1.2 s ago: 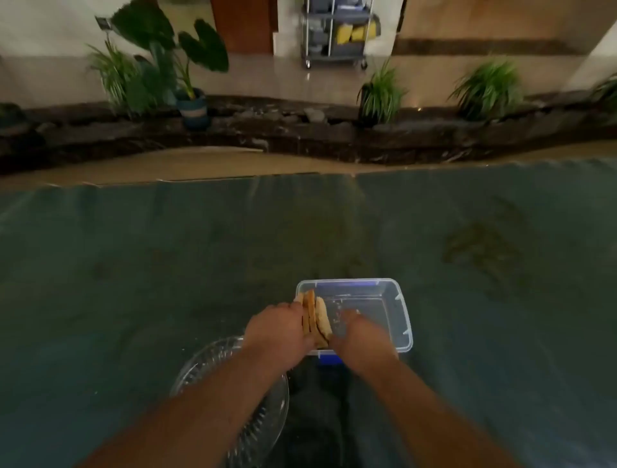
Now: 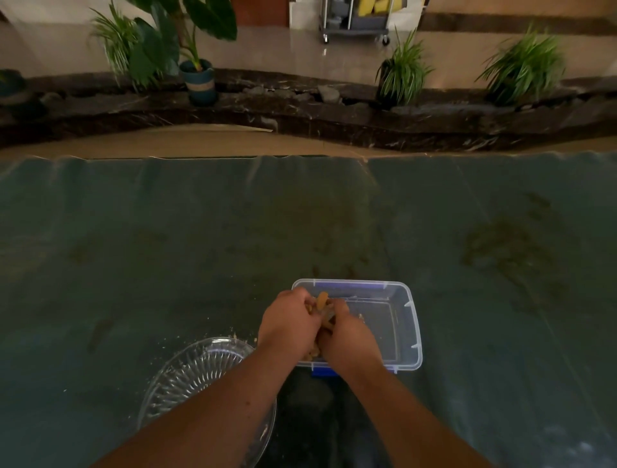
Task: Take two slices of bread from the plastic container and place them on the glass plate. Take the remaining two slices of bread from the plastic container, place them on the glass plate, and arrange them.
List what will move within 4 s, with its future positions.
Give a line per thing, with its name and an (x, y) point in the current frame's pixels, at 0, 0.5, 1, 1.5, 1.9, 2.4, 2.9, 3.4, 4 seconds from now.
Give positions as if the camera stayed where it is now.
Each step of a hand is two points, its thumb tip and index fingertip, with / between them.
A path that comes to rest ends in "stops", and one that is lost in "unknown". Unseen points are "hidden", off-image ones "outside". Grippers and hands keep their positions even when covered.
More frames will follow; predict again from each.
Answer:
slice of bread: (320, 303) (249, 329) (179, 387) (178, 386) (176, 372) (176, 381) stops
slice of bread: (328, 317) (287, 319) (236, 376) (239, 375) (232, 368) stops
slice of bread: (288, 324) (288, 324) (288, 324) (288, 324) (288, 324) (293, 329) (299, 329) (213, 342) (161, 418)
slice of bread: (299, 327) (299, 327) (299, 327) (299, 327) (299, 327) (307, 330) (323, 329) (298, 353) (246, 397)
left hand: (319, 307)/(316, 307) (242, 315)/(241, 304) (166, 380)/(171, 367) (192, 425)/(202, 388) (199, 409)/(201, 377) (300, 311)/(282, 314) (295, 310)/(289, 313) (206, 329)/(205, 326) (149, 396)/(153, 387)
right hand: (322, 323)/(325, 309) (282, 330)/(287, 299) (240, 378)/(256, 342) (235, 407)/(228, 385) (220, 390)/(226, 368) (299, 314)/(321, 307) (330, 319)/(330, 314) (307, 350)/(306, 344) (254, 400)/(267, 374)

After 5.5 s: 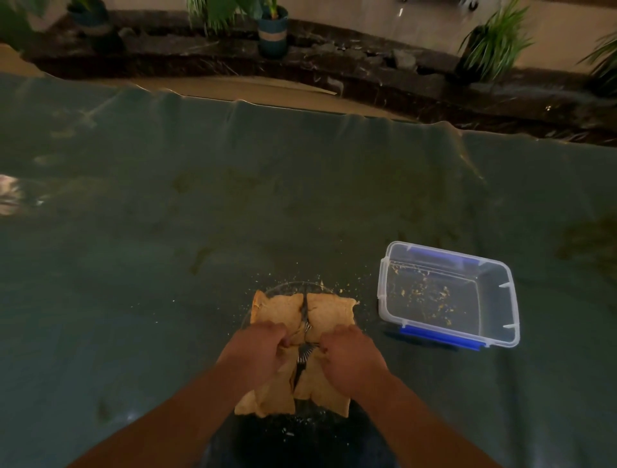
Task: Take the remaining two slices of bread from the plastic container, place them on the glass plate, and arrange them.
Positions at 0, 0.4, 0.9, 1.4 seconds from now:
slice of bread: (277, 315) (277, 315) (277, 315) (279, 300)
slice of bread: (330, 316) (330, 316) (330, 316) (330, 303)
slice of bread: (270, 386) (275, 386) (278, 384) (281, 367)
slice of bread: (323, 384) (317, 383) (316, 383) (316, 361)
left hand: (284, 353)/(288, 343) (294, 352)/(293, 327) (292, 419)/(284, 369) (300, 376)/(290, 323)
right hand: (324, 354)/(323, 348) (324, 358)/(317, 326) (315, 410)/(320, 369) (315, 366)/(317, 322)

